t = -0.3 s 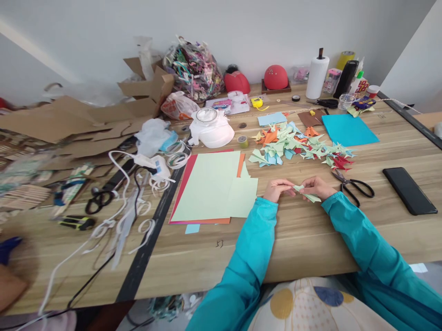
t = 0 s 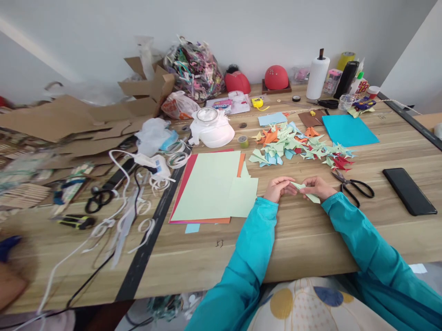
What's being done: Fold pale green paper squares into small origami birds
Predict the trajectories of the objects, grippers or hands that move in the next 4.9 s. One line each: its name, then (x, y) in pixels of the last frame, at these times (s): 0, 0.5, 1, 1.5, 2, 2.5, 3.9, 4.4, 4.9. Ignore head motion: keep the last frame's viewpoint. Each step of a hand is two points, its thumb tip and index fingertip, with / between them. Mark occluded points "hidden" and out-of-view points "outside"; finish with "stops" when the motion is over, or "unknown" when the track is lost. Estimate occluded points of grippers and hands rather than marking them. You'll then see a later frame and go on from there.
left hand: (292, 182)/(294, 181) (295, 182)/(294, 186) (300, 187)/(297, 190) (301, 187)/(297, 191) (300, 186)/(296, 191) (301, 185)/(298, 190) (296, 181)/(297, 188) (295, 180)/(294, 185) (294, 180)/(294, 185)

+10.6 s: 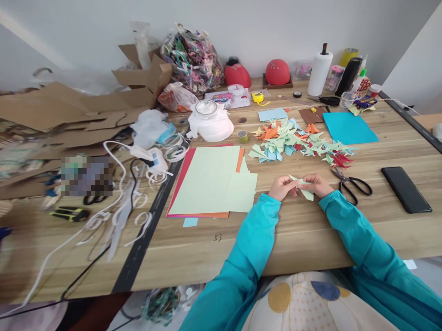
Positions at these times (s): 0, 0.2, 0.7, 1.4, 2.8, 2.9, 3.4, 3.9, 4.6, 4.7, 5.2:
pale green origami bird: (303, 187) (298, 180) (299, 177) (299, 182) (294, 181) (294, 181) (296, 176) (300, 181) (296, 179) stops
left hand: (298, 179)/(297, 186) (293, 175)/(291, 180) (295, 175)/(277, 158) (298, 180)/(292, 173) (293, 178)/(286, 169) (293, 178)/(285, 169) (294, 175)/(285, 167) (297, 181)/(291, 178) (295, 179)/(286, 175) stops
right hand: (298, 188)/(300, 189) (301, 180)/(297, 181) (301, 180)/(297, 169) (297, 183)/(295, 171) (297, 181)/(297, 172) (297, 181)/(298, 172) (302, 178)/(298, 172) (297, 185)/(297, 188) (297, 181)/(294, 179) stops

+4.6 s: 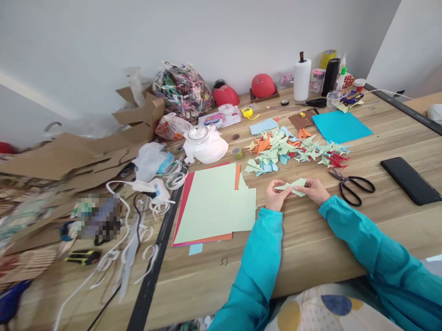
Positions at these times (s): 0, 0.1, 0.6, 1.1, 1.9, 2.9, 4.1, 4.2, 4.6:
left hand: (293, 187)/(284, 184) (294, 189)/(286, 184) (293, 188)/(284, 183) (291, 187)/(284, 184) (292, 188)/(287, 185) (292, 187)/(291, 186) stops
right hand: (295, 190)/(292, 187) (293, 191)/(293, 189) (293, 190)/(294, 189) (296, 185)/(301, 188) (295, 189)/(296, 185) (295, 190)/(292, 186) stops

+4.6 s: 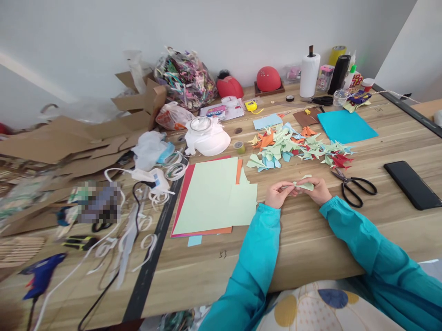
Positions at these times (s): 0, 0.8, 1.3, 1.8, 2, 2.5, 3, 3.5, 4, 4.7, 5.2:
pale green origami bird: (301, 184) (301, 184) (302, 184) (300, 182) (300, 183) (300, 183) (300, 182) (301, 183) (302, 182) (289, 181) (290, 197)
left hand: (295, 187)/(295, 186) (296, 187)/(295, 186) (295, 185)/(295, 184) (296, 187)/(295, 187) (296, 186)/(295, 186) (294, 184)/(294, 185) (296, 184)/(294, 183) (297, 185)/(294, 184) (297, 184)/(293, 187) (287, 180)/(286, 178) (296, 188)/(297, 190)

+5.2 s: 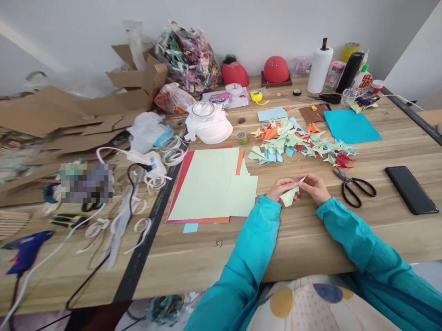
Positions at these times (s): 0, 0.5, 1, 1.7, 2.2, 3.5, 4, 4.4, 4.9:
pale green origami bird: (291, 192) (291, 180) stops

